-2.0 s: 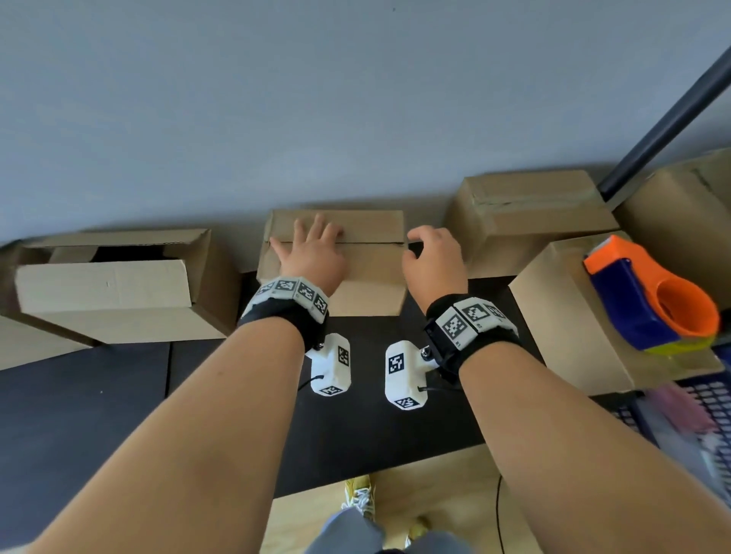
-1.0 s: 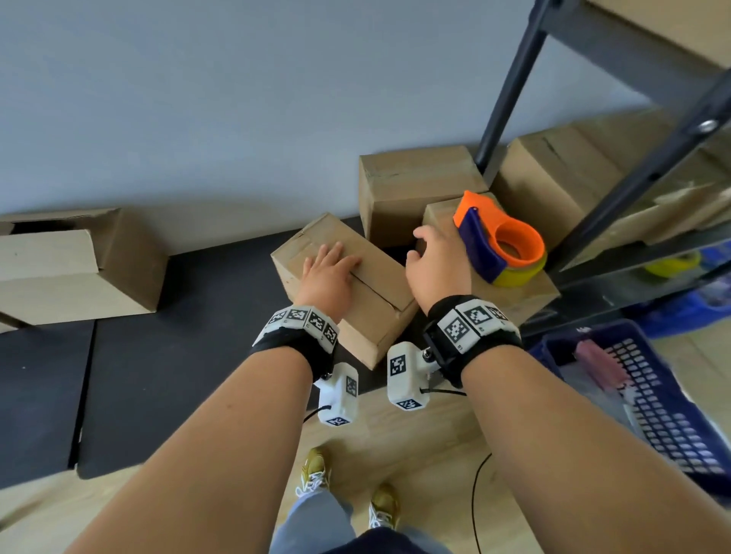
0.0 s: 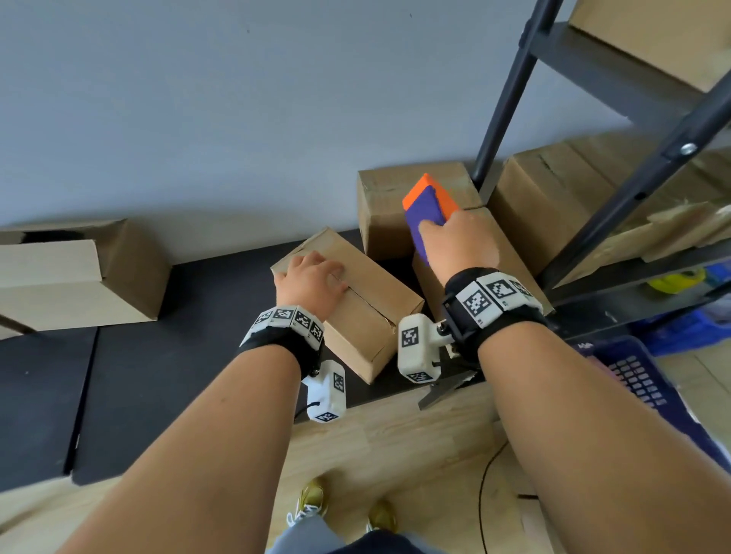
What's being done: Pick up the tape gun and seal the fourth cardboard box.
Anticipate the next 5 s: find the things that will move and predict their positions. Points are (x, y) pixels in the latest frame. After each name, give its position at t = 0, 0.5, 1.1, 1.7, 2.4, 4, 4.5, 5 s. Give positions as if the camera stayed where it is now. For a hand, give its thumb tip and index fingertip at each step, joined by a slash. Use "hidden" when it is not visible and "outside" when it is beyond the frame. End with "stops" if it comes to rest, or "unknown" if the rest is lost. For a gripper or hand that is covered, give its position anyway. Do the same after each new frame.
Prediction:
orange and blue tape gun: (436, 217) (375, 263) (351, 274) stops
left hand: (345, 276)/(344, 267) (324, 275)/(320, 253) (293, 243)/(303, 249) (315, 247)/(313, 262) (311, 256)/(309, 264) (281, 237)/(282, 242) (291, 244)/(283, 262) (284, 252)/(289, 256)
right hand: (435, 221)/(443, 241) (376, 244)/(373, 260) (345, 256)/(348, 272) (342, 259)/(344, 280) (341, 258)/(343, 279) (335, 255)/(345, 278) (340, 251)/(350, 272) (335, 250)/(348, 273)

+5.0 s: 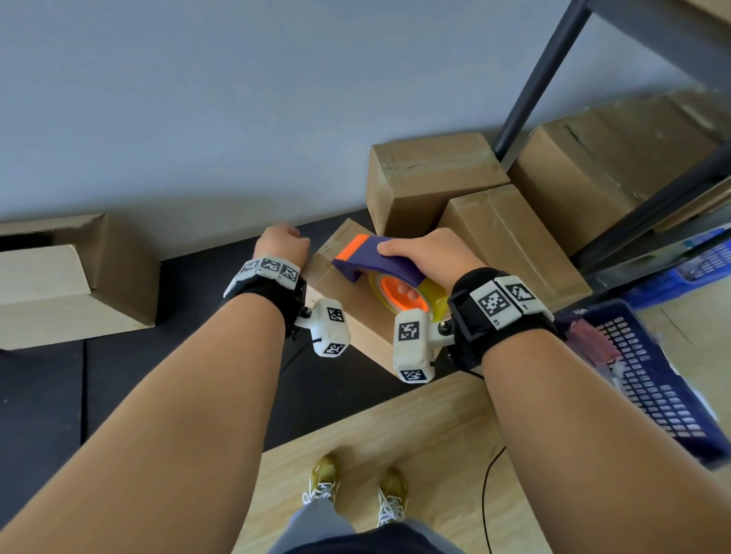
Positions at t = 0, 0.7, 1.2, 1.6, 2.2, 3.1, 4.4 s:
orange and blue tape gun: (389, 275) (397, 277) (416, 289) (485, 330) (494, 339) (520, 369) (472, 357)
left hand: (303, 244)/(310, 249) (326, 263)/(343, 233) (322, 277)/(338, 240) (312, 279)/(337, 238) (398, 294)/(389, 265) (413, 298)/(388, 265) (409, 301)/(386, 267)
right hand: (379, 246)/(390, 270) (386, 244)/(394, 273) (403, 265)/(415, 291) (475, 306)/(484, 323) (485, 320)/(490, 337) (511, 351)/(524, 373) (459, 342)/(472, 358)

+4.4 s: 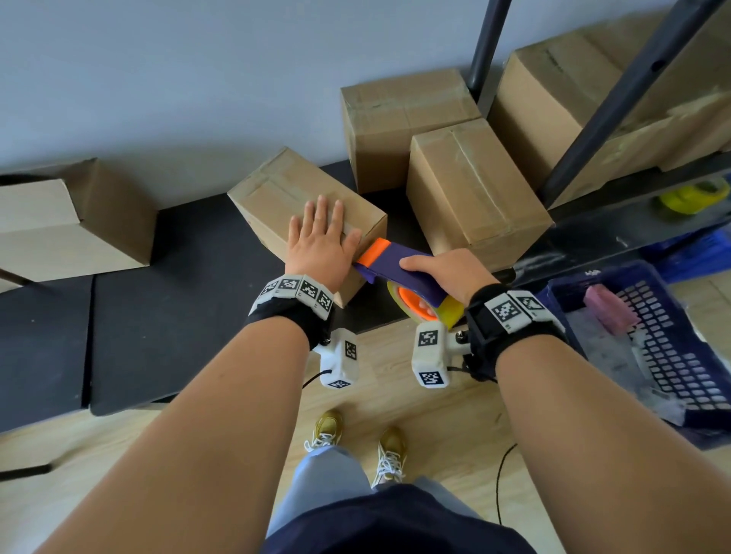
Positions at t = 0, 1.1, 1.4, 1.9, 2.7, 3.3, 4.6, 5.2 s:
small closed cardboard box: (307, 219) (307, 219) (307, 219) (296, 219) (282, 222) (273, 229) stops
orange and blue tape gun: (409, 280) (425, 285) (426, 279) (388, 207) (349, 177) (344, 183) (343, 183) (364, 201)
left hand: (355, 230)/(336, 200) (365, 237)/(344, 199) (361, 224)/(346, 197) (313, 216)/(301, 187) (288, 205)/(250, 197) (328, 190)/(336, 191) (283, 121)/(319, 163) (332, 169)/(331, 175)
right hand: (391, 262)/(414, 285) (413, 264)/(429, 287) (407, 254)/(426, 276) (390, 183)/(399, 207) (343, 152)/(355, 190) (345, 140)/(343, 172) (338, 168)/(341, 189) (359, 178)/(367, 205)

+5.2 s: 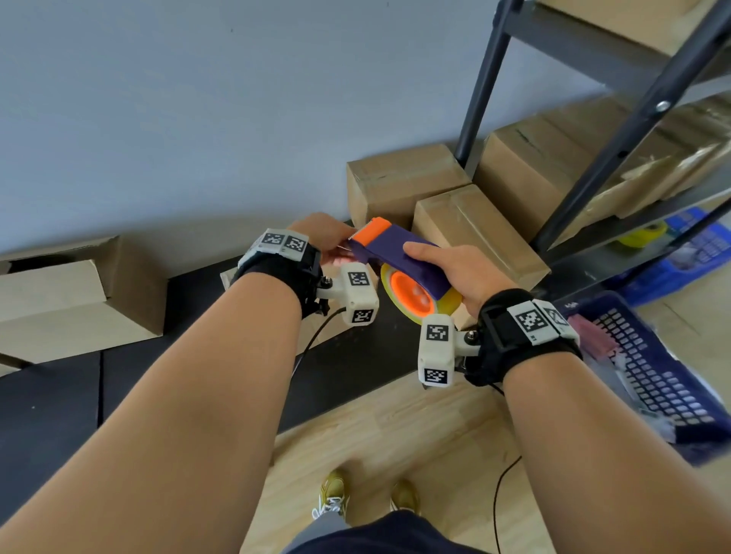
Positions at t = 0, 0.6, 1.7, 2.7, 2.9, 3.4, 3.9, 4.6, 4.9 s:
orange and blue tape gun: (404, 267) (456, 281) (392, 283) (384, 288) (383, 287) (389, 296) (407, 326) (411, 330) (414, 336)
left hand: (358, 236)/(360, 242) (353, 203)/(354, 211) (342, 217)/(334, 184) (338, 221)/(340, 223) (345, 234)/(345, 238) (350, 241)/(348, 229) (350, 241)/(347, 228) (376, 263)/(344, 228) (376, 263)/(344, 228)
right hand: (400, 249)/(405, 270) (454, 264)/(454, 283) (392, 264)/(392, 292) (384, 268)/(387, 295) (382, 266)/(384, 293) (391, 279)/(393, 303) (413, 307)/(415, 329) (415, 315)/(413, 337) (416, 322)/(416, 344)

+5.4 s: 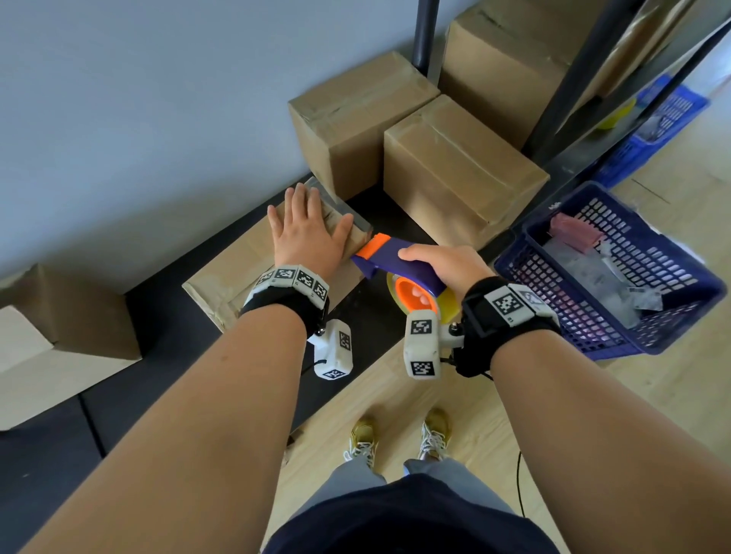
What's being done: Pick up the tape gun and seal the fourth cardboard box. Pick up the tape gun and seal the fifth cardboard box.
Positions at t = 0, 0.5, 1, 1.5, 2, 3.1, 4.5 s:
small closed cardboard box: (276, 263) (276, 263) (286, 271) (314, 281) (341, 265) (360, 274) (359, 270)
orange and blue tape gun: (407, 275) (417, 288) (436, 269) (431, 159) (466, 134) (469, 142) (469, 142)
left hand: (347, 213)/(313, 185) (351, 213)/(312, 186) (364, 222)/(310, 187) (336, 213)/(302, 195) (361, 200)/(325, 185) (346, 208)/(342, 195) (321, 205)/(309, 185)
right hand: (401, 256)/(409, 273) (405, 258)/(410, 277) (429, 249)/(440, 266) (429, 138)/(433, 166) (451, 155)/(468, 165) (398, 203)/(384, 195) (398, 204)/(397, 179)

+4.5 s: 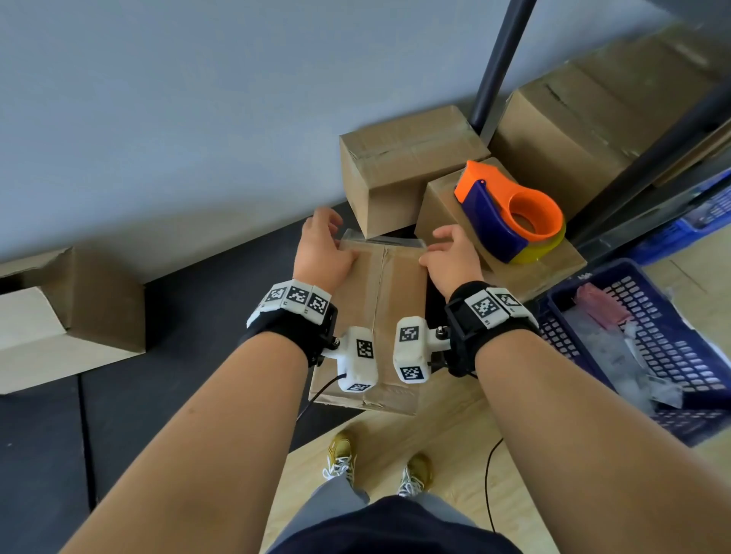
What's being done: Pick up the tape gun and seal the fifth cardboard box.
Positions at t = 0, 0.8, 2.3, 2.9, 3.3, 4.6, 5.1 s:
small closed cardboard box: (373, 320) (374, 322) (344, 323) (329, 307) (329, 301) (343, 304) (346, 305)
orange and blue tape gun: (509, 214) (509, 214) (509, 214) (509, 214) (509, 214) (508, 207) (500, 200)
left hand: (350, 245)/(343, 223) (353, 246)/(348, 235) (322, 258)/(311, 245) (235, 316)/(233, 309) (246, 324)/(263, 340) (383, 282)/(370, 270) (367, 282)/(362, 262)
right hand: (426, 259)/(430, 233) (423, 260)/(407, 251) (411, 265)/(423, 250) (385, 318)/(420, 270) (387, 296)/(406, 270) (509, 227)/(508, 217) (497, 223)/(502, 217)

